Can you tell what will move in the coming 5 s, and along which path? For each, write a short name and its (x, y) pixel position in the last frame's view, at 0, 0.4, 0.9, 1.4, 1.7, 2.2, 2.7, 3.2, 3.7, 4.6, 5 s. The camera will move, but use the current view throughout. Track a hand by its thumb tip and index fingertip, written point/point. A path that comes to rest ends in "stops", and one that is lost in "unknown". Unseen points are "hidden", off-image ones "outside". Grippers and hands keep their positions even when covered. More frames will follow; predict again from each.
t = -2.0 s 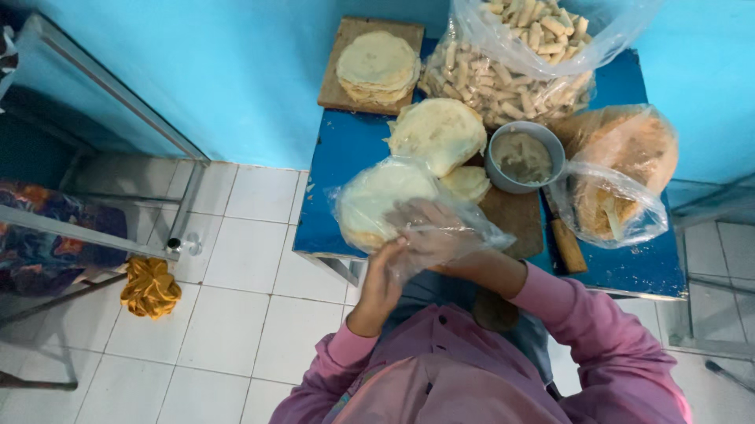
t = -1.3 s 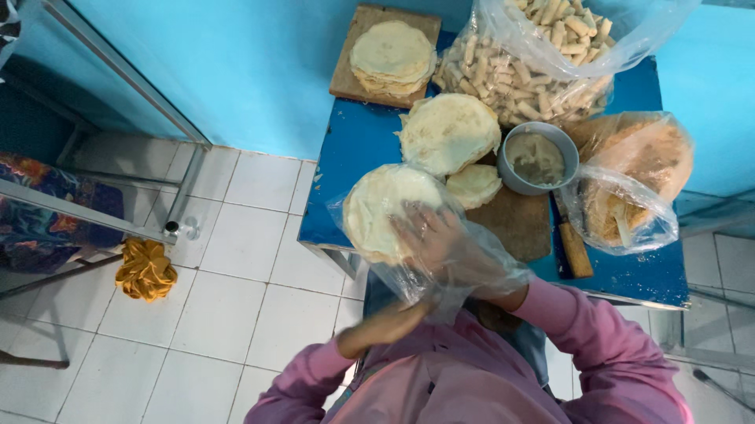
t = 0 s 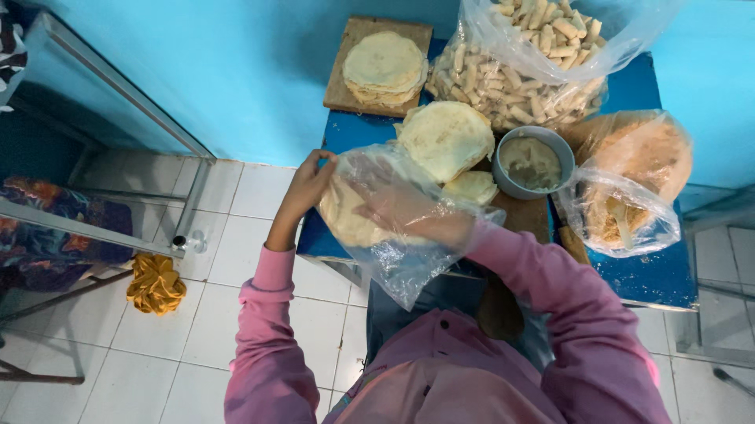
thick stack of round wrappers: (385, 67) (385, 67) (375, 57) (374, 57) (373, 52) outside (341, 65) (392, 187) (474, 284) (356, 204) (359, 197)
thin stack of round wrappers: hidden hidden hidden hidden hidden (380, 56) (386, 71) stops
left hand: (333, 161)/(333, 159) (326, 186)/(325, 152) (308, 173)/(302, 155) (301, 148)/(303, 135) (323, 78)/(346, 77) (375, 79)/(373, 79) (323, 78)/(334, 59) (403, 210)/(397, 168) (408, 268)/(410, 235) (427, 261)/(435, 243) (422, 265)/(425, 250)
right hand: (357, 211)/(346, 172) (508, 302)/(457, 285) (375, 98)/(349, 38) (377, 81)/(342, 35) (374, 64)/(342, 17) outside (359, 88)/outside (422, 256)/(476, 163) (486, 324)/(511, 282) (374, 236)/(354, 212) (394, 229)/(380, 203)

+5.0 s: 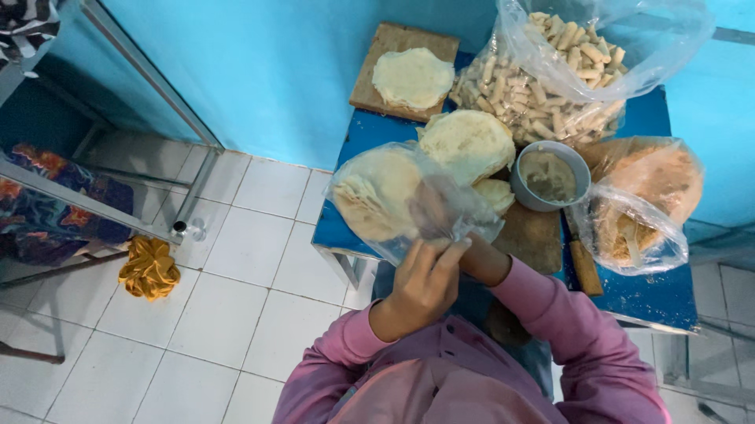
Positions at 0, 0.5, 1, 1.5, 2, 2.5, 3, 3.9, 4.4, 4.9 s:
clear plastic bag of round wrappers: (389, 200) (391, 200) (387, 192) (388, 180) (383, 171) (388, 169) (419, 214) (419, 214) (419, 221) (406, 212)
thin stack of round wrappers: (413, 78) (413, 78) (413, 78) (408, 70) (409, 65) (424, 60) (474, 249) (556, 325) (410, 210) (382, 191)
left hand: (452, 255)/(462, 238) (459, 272)/(475, 261) (425, 269)/(428, 256) (405, 273)/(407, 258) (397, 262)/(403, 249) (377, 233)/(391, 209) (487, 296)/(482, 266) (465, 305)/(447, 281) (446, 283)/(447, 276) (454, 273)/(459, 263)
right hand: (415, 225)/(405, 197) (364, 226)/(343, 196) (516, 279)/(479, 266) (409, 115)/(391, 53) (406, 85)/(373, 49) (448, 48)/outside (522, 310)/(598, 213) (563, 352)/(636, 324) (433, 259)/(428, 223) (383, 204)/(392, 158)

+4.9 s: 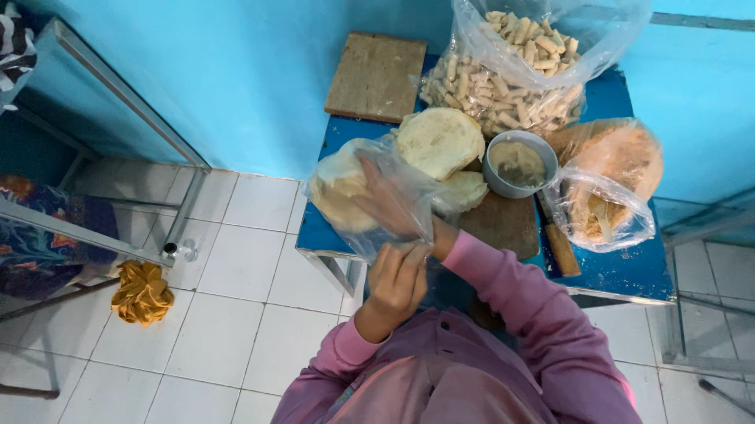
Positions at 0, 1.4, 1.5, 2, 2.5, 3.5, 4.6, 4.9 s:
clear plastic bag of round wrappers: (363, 194) (372, 186) (375, 184) (370, 167) (374, 156) (366, 163) (366, 170) (365, 170)
thin stack of round wrappers: (352, 185) (366, 175) (366, 175) (370, 156) (372, 150) (365, 160) stops
left hand: (422, 255)/(424, 243) (380, 262)/(350, 235) (385, 268)/(327, 219) (333, 167)/(330, 139) (316, 198)/(315, 197) (363, 214)/(371, 201) (300, 266)/(321, 231) (295, 259)/(312, 241)
right hand: (354, 198)/(359, 153) (467, 239)/(461, 172) (449, 221)/(435, 169) (392, 169)/(389, 129) (397, 263)/(374, 237) (358, 205)/(355, 177) (414, 303)/(385, 277) (455, 160)/(428, 129)

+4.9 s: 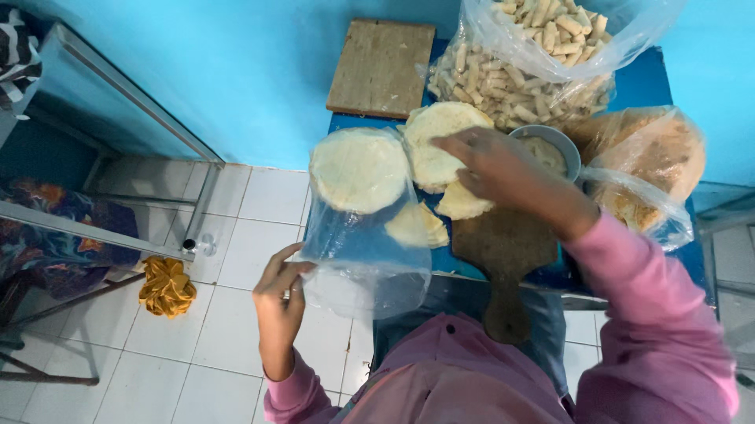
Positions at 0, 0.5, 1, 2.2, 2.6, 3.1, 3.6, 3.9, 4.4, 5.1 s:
clear plastic bag of round wrappers: (361, 186) (360, 183) (359, 183) (362, 198) (370, 171) (378, 167) (385, 161) stops
ragged pile of round wrappers: (446, 141) (440, 143) (430, 140) (363, 163) (374, 158) (379, 160) (388, 157) (395, 155) stops
knife with wooden handle: (575, 237) (575, 237) (575, 237) (575, 237) (575, 237) (575, 237) (575, 237) (575, 237) (575, 237) (626, 297)
left hand: (292, 281)/(309, 263) (306, 270)/(280, 239) (310, 269)/(302, 235) (302, 241)/(307, 239) (309, 178)/(312, 149) (357, 173)/(350, 139) (366, 138)/(375, 111) (366, 137)/(366, 124) (403, 169)/(413, 133) (376, 114)/(407, 118)
right hand: (461, 170)/(430, 138) (480, 168)/(422, 140) (462, 128)/(426, 100) (395, 233)/(365, 187) (408, 189)/(409, 131) (398, 145)/(397, 102) (403, 140)/(409, 92) (411, 135)/(421, 89) (581, 235)/(608, 199) (653, 342)/(682, 278)

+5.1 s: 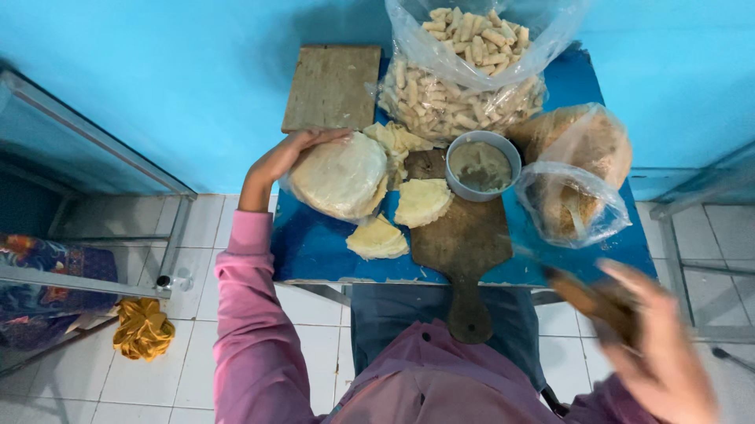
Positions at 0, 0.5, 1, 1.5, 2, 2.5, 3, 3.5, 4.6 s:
knife with wooden handle: (564, 284) (348, 160) (347, 163) (348, 157) stops
ragged stack of wrapper wedges: (422, 201) (422, 201) (422, 201) (422, 201) (422, 201) (418, 196) (403, 199) stops
left hand: (316, 133)/(349, 133) (289, 105)/(328, 115) (364, 231)/(363, 181) (364, 211)/(373, 165) (399, 252)/(376, 217) (384, 237)/(364, 230) (383, 241)/(369, 239) (369, 237)/(353, 224) (371, 260)/(370, 244)
right hand: (589, 325)/(604, 260) (381, 190)/(358, 152) (375, 187)/(369, 139) (467, 223)/(469, 193) (484, 275)/(487, 236) (427, 250)/(422, 219) (464, 265)/(474, 220) (478, 254)/(487, 215) (484, 216)/(486, 200)

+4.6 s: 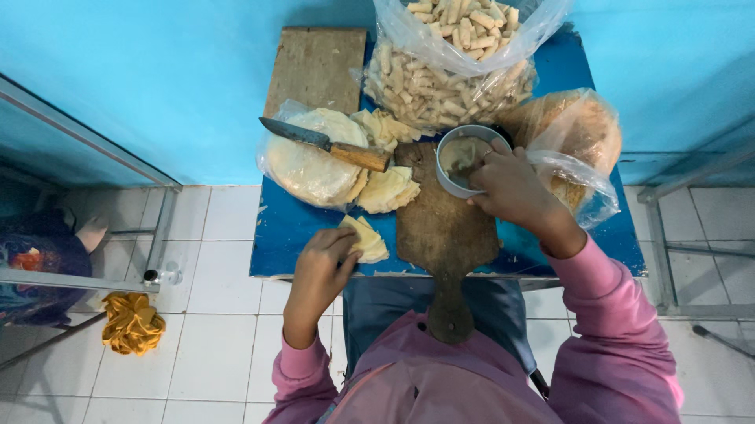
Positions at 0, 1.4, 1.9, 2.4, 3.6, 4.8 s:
single wrapper wedge: hidden (301, 220) (431, 245) (427, 252) (450, 250) (450, 233)
left hand: (357, 253)/(355, 237) (285, 216)/(288, 215) (427, 248)/(428, 246) (417, 246)/(419, 245) (420, 254)/(419, 239) (443, 239)/(439, 229)
right hand: (472, 206)/(474, 189) (390, 263)/(375, 234) (442, 252)/(463, 217) (447, 252)/(470, 217) (462, 250)/(483, 224) (459, 244)/(459, 221)

